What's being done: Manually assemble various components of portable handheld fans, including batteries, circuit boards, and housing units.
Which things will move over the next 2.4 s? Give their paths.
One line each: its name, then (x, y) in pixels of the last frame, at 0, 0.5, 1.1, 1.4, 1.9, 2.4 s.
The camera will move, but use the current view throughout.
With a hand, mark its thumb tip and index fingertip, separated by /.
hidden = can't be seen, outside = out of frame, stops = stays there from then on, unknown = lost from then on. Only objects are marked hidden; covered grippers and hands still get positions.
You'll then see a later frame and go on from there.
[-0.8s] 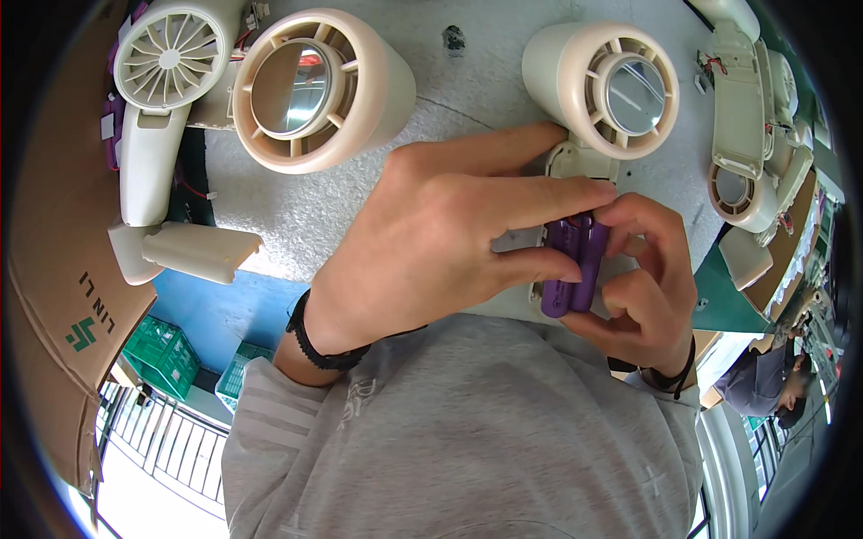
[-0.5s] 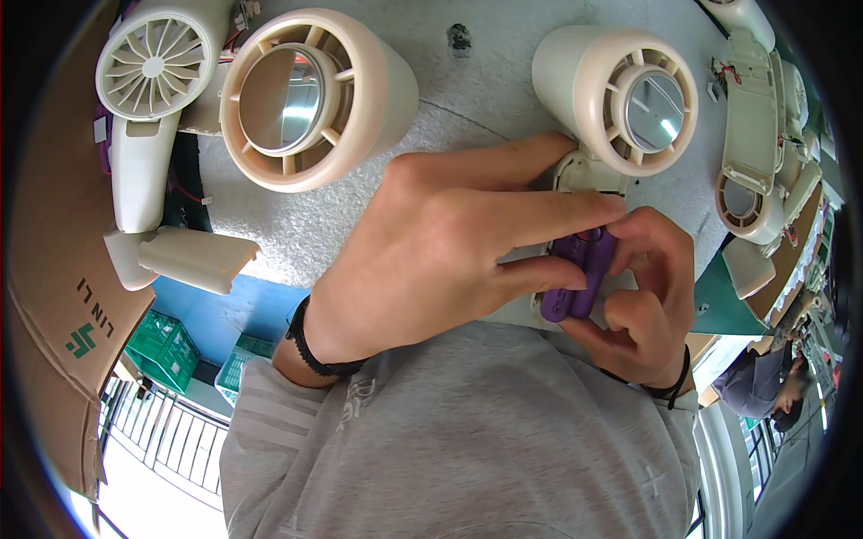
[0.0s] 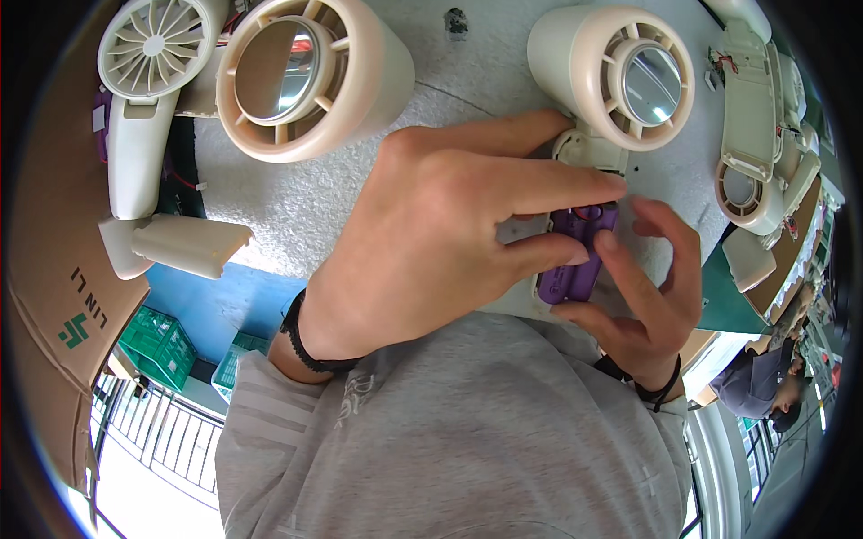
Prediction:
cream handheld fan with open handle: (601, 127) (662, 146) (709, 259) (637, 208) hidden hidden
purple battery pack: (576, 252) (622, 298) (575, 421) (535, 394) hidden hidden
purple battery pack with white pad: hidden hidden (115, 34) (115, 34) (115, 34) (157, 1)
left hand: (548, 252)/(599, 184) (551, 245)/(596, 175) (557, 241)/(597, 177) (558, 232)/(609, 161) (579, 220)/(618, 163) (587, 207)/(601, 182)
right hand: (554, 311)/(601, 234) (559, 302)/(596, 214) (558, 294)/(577, 216) (554, 268)/(588, 190) (677, 311)/(733, 28) (175, 3)/outside

